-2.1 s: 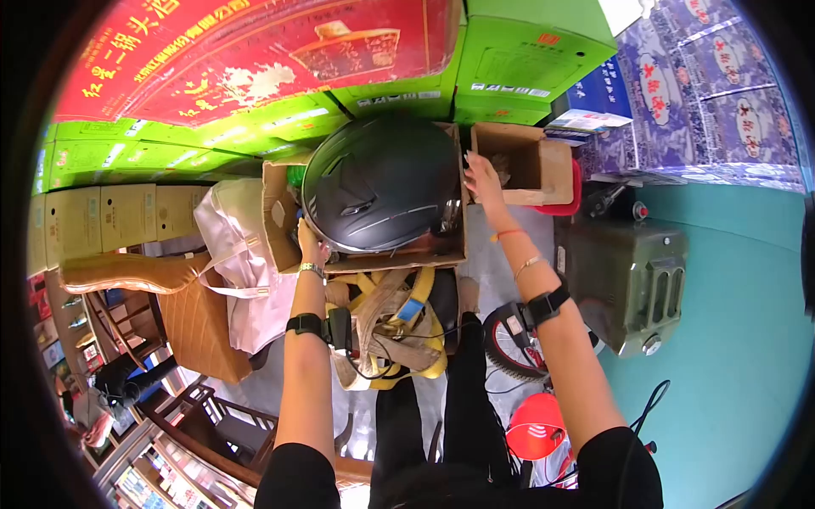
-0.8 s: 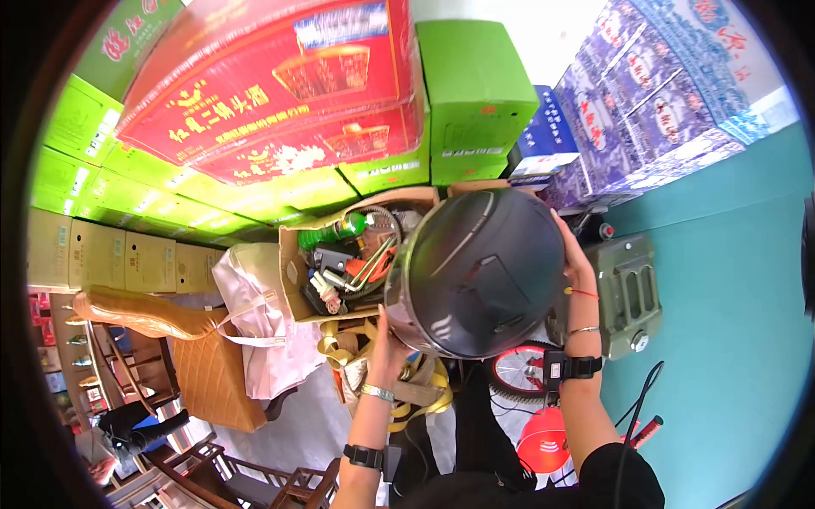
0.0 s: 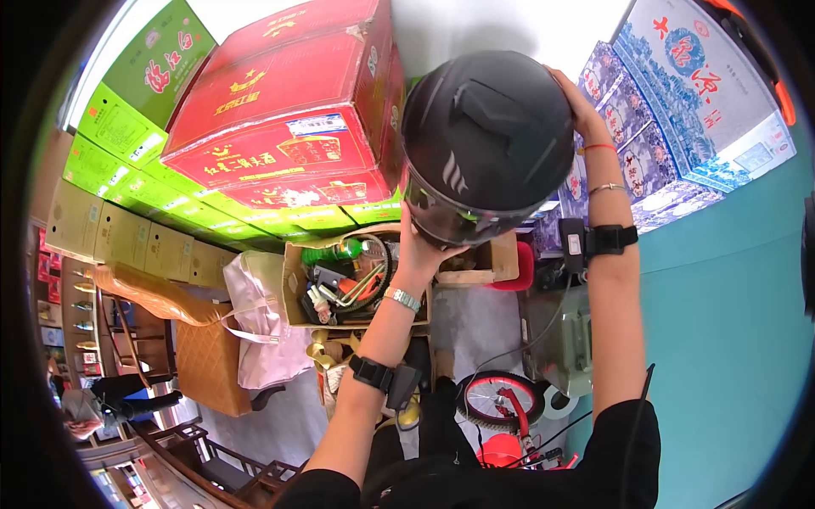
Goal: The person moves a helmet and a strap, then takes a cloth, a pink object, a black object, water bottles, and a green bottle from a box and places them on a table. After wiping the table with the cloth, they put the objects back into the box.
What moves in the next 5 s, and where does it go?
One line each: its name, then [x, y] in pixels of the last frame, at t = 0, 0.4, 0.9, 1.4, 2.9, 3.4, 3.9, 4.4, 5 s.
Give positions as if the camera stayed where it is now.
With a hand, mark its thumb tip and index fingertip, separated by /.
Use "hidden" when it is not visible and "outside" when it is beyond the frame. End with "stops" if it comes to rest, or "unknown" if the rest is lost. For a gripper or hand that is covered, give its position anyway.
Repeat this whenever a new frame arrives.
black motorcycle helmet: [486, 144] [479, 128] [474, 115] [473, 100] [455, 203] hidden hidden hidden hidden
left hand: [401, 206]/[442, 207] [414, 193]/[451, 190] [434, 174]/[460, 167] [427, 147]/[458, 139] [242, 418]/[248, 417] [252, 445]/[256, 443] [295, 451]/[293, 444] [358, 395]/[330, 370] [345, 377]/[328, 361]
right hand: [547, 67]/[535, 75] [533, 50]/[523, 64] [538, 62]/[527, 67] [541, 97]/[528, 110] [444, 391]/[443, 388] [411, 460]/[412, 457] [418, 473]/[420, 472] [409, 433]/[421, 427] [403, 397]/[417, 400]

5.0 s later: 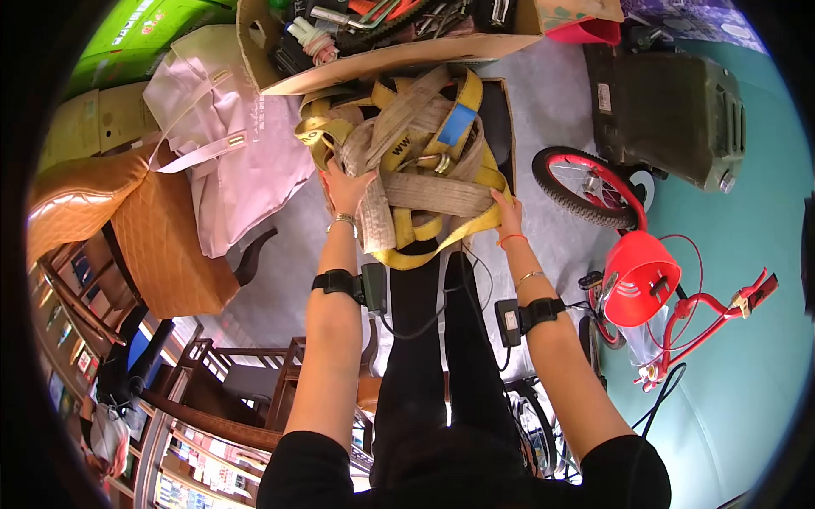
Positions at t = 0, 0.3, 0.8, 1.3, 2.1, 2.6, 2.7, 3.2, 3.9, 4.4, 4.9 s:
yellow and beige tow strap bundle: [407, 168] [402, 173] [391, 213] [395, 264] [481, 408] [445, 410] [450, 418] [452, 440] [379, 277] [459, 118] [459, 114]
left hand: [376, 174]/[334, 155] [377, 194]/[333, 169] [378, 280]/[334, 252] [371, 353]/[329, 323] outside [431, 508]/[377, 483] outside/[374, 483] outside/[367, 480] [334, 431]/[281, 340] [417, 174]/[390, 125] [432, 148]/[380, 134]
right hand: [492, 189]/[503, 194] [490, 207]/[499, 208] [506, 224]/[492, 221] [511, 274]/[493, 269] [603, 371]/[568, 341] [591, 384]/[519, 334] [604, 402]/[528, 350] [630, 402]/[524, 338] [497, 251]/[416, 221] [484, 108]/[474, 94] [542, 88]/[539, 97]

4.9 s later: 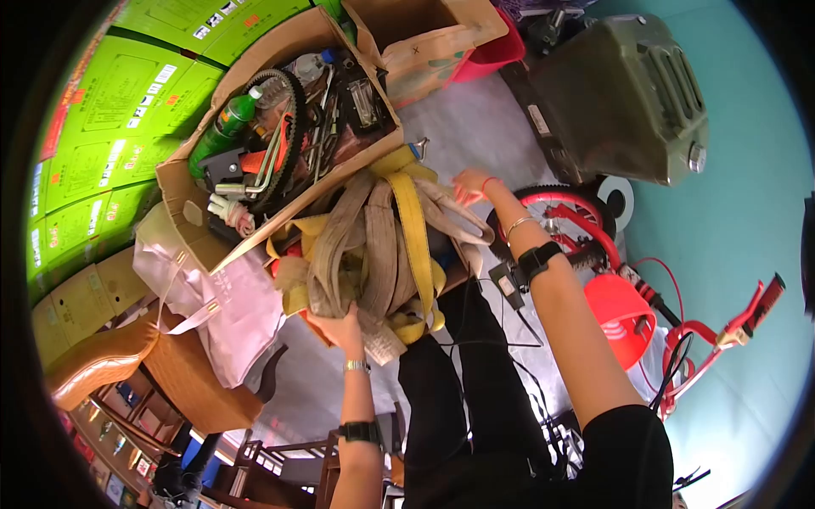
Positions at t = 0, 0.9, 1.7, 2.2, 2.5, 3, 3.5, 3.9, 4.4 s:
yellow and beige tow strap bundle: [376, 248] [374, 243] [354, 298] [333, 350] [301, 418] [265, 476] [297, 486] [318, 486] outside
left hand: [351, 304]/[305, 308] [354, 294]/[316, 297] [329, 352]/[295, 346] [328, 450]/[289, 431] [305, 505]/[269, 488] outside outside outside outside
right hand: [451, 179]/[453, 189] [453, 162]/[448, 155] [432, 280]/[457, 264] [414, 278]/[415, 275] [387, 364]/[381, 355] [341, 419]/[334, 408] [362, 440]/[361, 429] [387, 431]/[383, 420] [422, 497]/[419, 485]

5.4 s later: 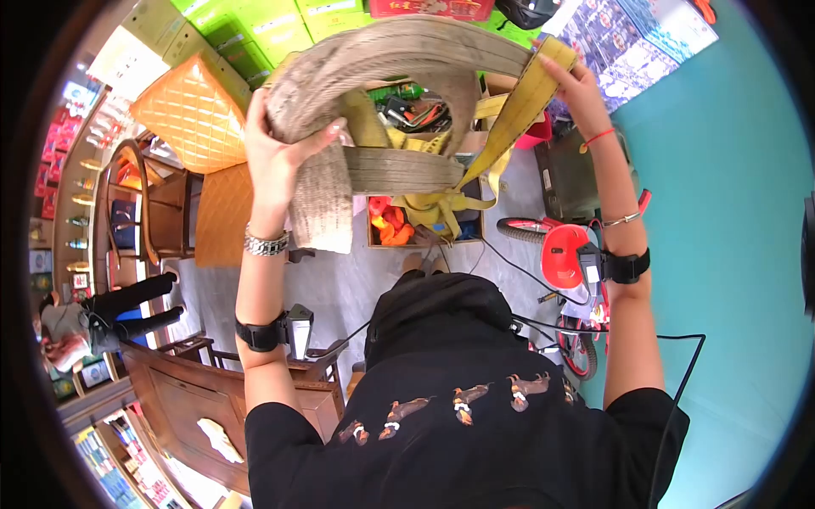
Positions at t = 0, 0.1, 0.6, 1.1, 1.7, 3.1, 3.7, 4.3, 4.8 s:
yellow and beige tow strap bundle: [401, 108] [403, 103] [483, 135] [499, 95] [437, 137] [426, 186] [468, 120] [496, 116] [476, 102]
left hand: [342, 125]/[305, 89] [335, 124]/[300, 86] [365, 99]/[324, 32] [451, 37]/outside [399, 138]/[409, 57] [393, 208]/[389, 184] [479, 66]/[464, 35] outside unknown
right hand: [545, 61]/[537, 55] [536, 92]/[532, 80] [526, 230]/[533, 197] [436, 112]/[449, 74] [481, 209]/[486, 167] [395, 202]/[402, 164] [517, 44]/[501, 33] unknown

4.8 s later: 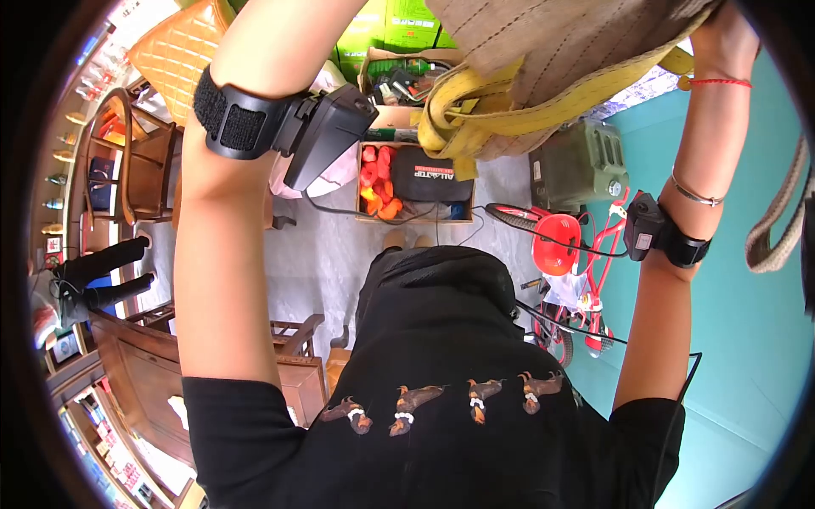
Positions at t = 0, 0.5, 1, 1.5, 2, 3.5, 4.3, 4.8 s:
yellow and beige tow strap bundle: [540, 78] [499, 67] [466, 61] [443, 118] [477, 170] [424, 186] [424, 191] [426, 181]

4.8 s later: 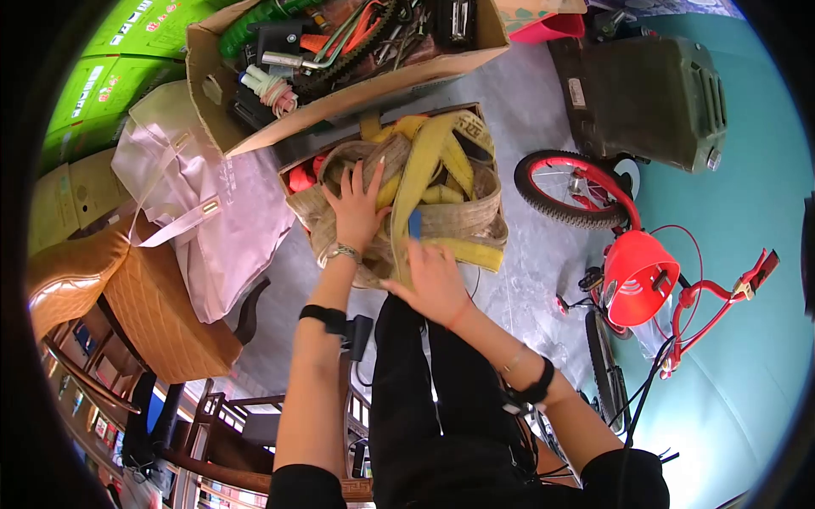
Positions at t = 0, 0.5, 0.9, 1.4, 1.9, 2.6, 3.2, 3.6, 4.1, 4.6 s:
open cardboard box of tools: [341, 57] [341, 57] [341, 57] [341, 57] [341, 57] [327, 27] [322, 38] [322, 31] [340, 16] [340, 16]
left hand: [384, 206]/[380, 163] [373, 233]/[361, 203] [404, 254]/[399, 223] [458, 282]/[461, 250] [244, 210]/[233, 205] [196, 72]/[209, 79] [198, 104]/[206, 118] [198, 102]/[208, 116] [178, 244]/[192, 235] [263, 266]/[287, 247]
right hand: [390, 285]/[405, 249] [368, 225]/[373, 204] [485, 255]/[487, 244] [508, 292]/[510, 280] [493, 293]/[495, 288] [360, 302]/[364, 302] [371, 313]/[376, 313] [365, 307]/[368, 304] [414, 336]/[412, 332] [499, 366]/[491, 357]

